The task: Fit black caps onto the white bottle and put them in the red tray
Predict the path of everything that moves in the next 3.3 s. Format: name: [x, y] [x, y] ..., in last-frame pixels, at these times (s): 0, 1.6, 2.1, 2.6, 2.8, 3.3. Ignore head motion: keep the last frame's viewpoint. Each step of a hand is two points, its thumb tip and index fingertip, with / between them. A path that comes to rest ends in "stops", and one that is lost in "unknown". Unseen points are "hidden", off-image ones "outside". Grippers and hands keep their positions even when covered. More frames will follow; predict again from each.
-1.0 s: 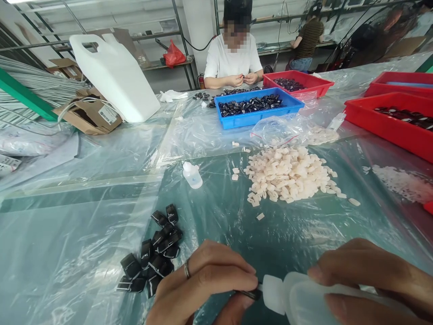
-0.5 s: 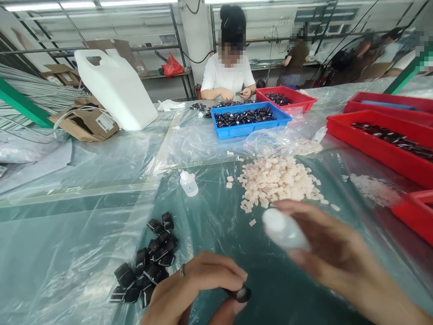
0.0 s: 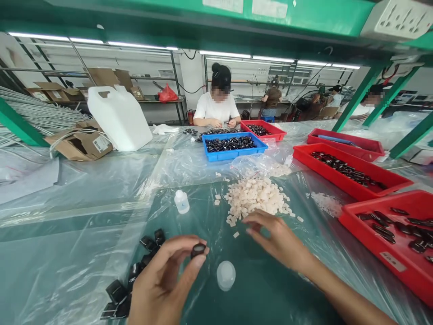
glossy black plastic cap: [198, 250] [190, 263] [193, 266] [197, 269] [200, 272] [205, 277]
small translucent white insert: hidden hidden hidden [234, 251] [228, 264] [221, 274]
left hand: [198, 249]/[198, 247] [199, 263]/[208, 253] unknown
right hand: [244, 238]/[240, 228] [290, 190]/[289, 184] [297, 192]/[298, 187] [231, 249]/[231, 252] [224, 261]/[222, 269] [223, 269]/[223, 278]

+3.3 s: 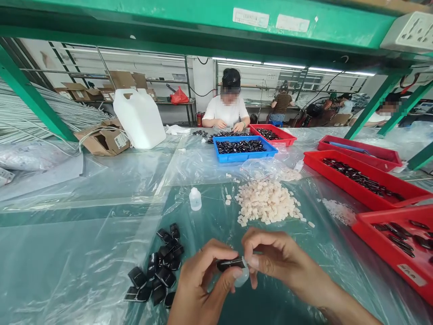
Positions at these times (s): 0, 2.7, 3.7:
translucent white squeeze bottle: [240, 275] [240, 275] [255, 242]
left hand: [240, 262]/[241, 261] [186, 233]/[198, 247] [226, 252]/[228, 250]
right hand: [248, 257]/[248, 266] [380, 169]/[373, 171] [253, 254]/[248, 234]

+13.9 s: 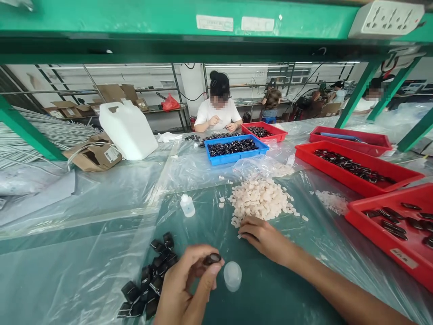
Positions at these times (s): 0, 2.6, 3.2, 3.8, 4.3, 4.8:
glossy black plastic cap: [212, 259] hidden hidden [213, 274] [220, 275] [218, 278]
right hand: [240, 236]/[240, 234] [309, 193]/[311, 188] [311, 191]/[313, 187] [258, 228]/[262, 235] [229, 265]/[231, 271] [229, 267]/[232, 275]

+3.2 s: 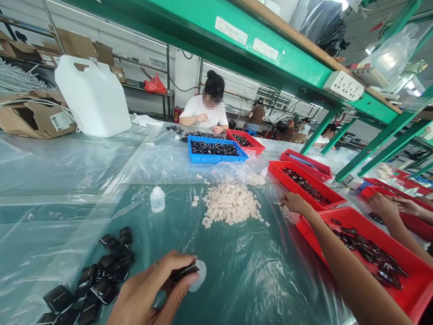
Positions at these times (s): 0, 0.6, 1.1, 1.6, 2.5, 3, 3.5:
glossy black plastic cap: hidden [183, 272] [188, 273] [188, 275] [194, 281] [262, 220] hidden
small translucent white insert: hidden hidden [200, 265] [199, 270] [203, 277] hidden hidden
right hand: [276, 201]/[278, 199] [234, 228]/[235, 235] [202, 262]/[202, 268] [201, 264]/[203, 272] [206, 277]/[207, 270] [265, 223]/[265, 219] [284, 191]/[283, 190]

